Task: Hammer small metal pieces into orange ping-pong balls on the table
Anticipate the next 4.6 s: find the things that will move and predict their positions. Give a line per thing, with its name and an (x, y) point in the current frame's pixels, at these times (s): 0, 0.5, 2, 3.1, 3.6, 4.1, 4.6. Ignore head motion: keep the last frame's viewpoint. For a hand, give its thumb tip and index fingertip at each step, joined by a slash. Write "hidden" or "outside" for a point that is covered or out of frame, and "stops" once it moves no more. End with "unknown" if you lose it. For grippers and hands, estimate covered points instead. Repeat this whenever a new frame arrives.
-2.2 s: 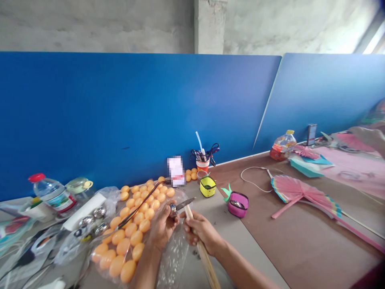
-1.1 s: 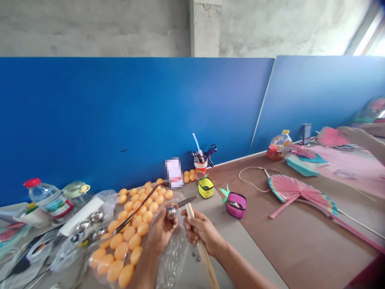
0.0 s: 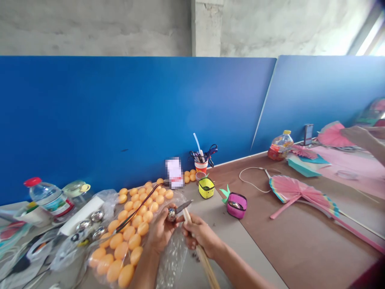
right hand: (183, 221)/(181, 219) (186, 218)/(183, 215) (183, 222)/(181, 219) (186, 220)/(181, 216) (187, 217)/(183, 215) (181, 227)/(179, 226) (184, 223)/(180, 223)

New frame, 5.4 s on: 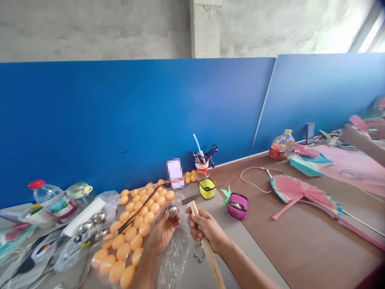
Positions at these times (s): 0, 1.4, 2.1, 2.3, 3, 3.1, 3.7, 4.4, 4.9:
wooden-handled hammer: (205, 241) (201, 244) (202, 242) (197, 246) (199, 243) (204, 241) (205, 244) (207, 241) (206, 241)
left hand: (169, 211)/(172, 204) (169, 209)/(176, 209) (168, 210)/(172, 203) (168, 208)/(173, 205) (169, 207)/(177, 209) (171, 208)/(178, 210) unknown
right hand: (190, 214)/(187, 212) (186, 216)/(183, 219) (187, 215)/(183, 218) (185, 216)/(183, 221) (185, 216)/(183, 220) (189, 213)/(185, 216) (186, 216)/(185, 219) (191, 211)/(189, 213) (190, 211)/(187, 214)

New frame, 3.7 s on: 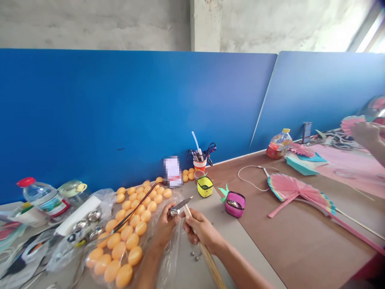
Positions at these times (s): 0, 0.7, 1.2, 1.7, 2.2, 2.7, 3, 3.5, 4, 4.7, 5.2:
right hand: (183, 215)/(182, 218) (189, 210)/(186, 211) (188, 211)/(184, 212) (184, 214)/(181, 216) (189, 209)/(185, 210) (184, 214)/(183, 216) (186, 212)/(183, 214) (185, 213)/(182, 215) (184, 214)/(183, 217) (194, 206)/(188, 206) (186, 212)/(184, 213)

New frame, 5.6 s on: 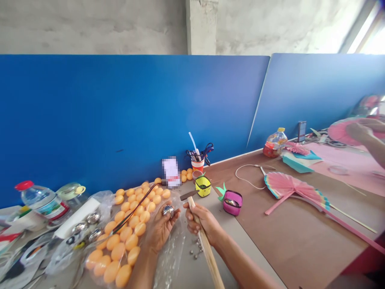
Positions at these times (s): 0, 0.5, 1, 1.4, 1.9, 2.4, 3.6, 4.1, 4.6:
wooden-handled hammer: (204, 238) (202, 237) (198, 243) (202, 237) (196, 244) (200, 243) (202, 241) (196, 240) (199, 242)
left hand: (170, 212)/(169, 202) (172, 212)/(172, 204) (170, 212)/(170, 202) (168, 210)/(170, 201) (169, 211)/(170, 203) (167, 208)/(171, 204) (166, 206)/(172, 206) (166, 205)/(172, 204) (169, 205)/(176, 208)
right hand: (191, 205)/(187, 206) (187, 210)/(184, 211) (184, 213)/(182, 216) (191, 206)/(186, 207) (181, 215)/(181, 218) (183, 212)/(181, 216) (185, 210)/(183, 214) (183, 212)/(180, 217) (182, 212)/(180, 216)

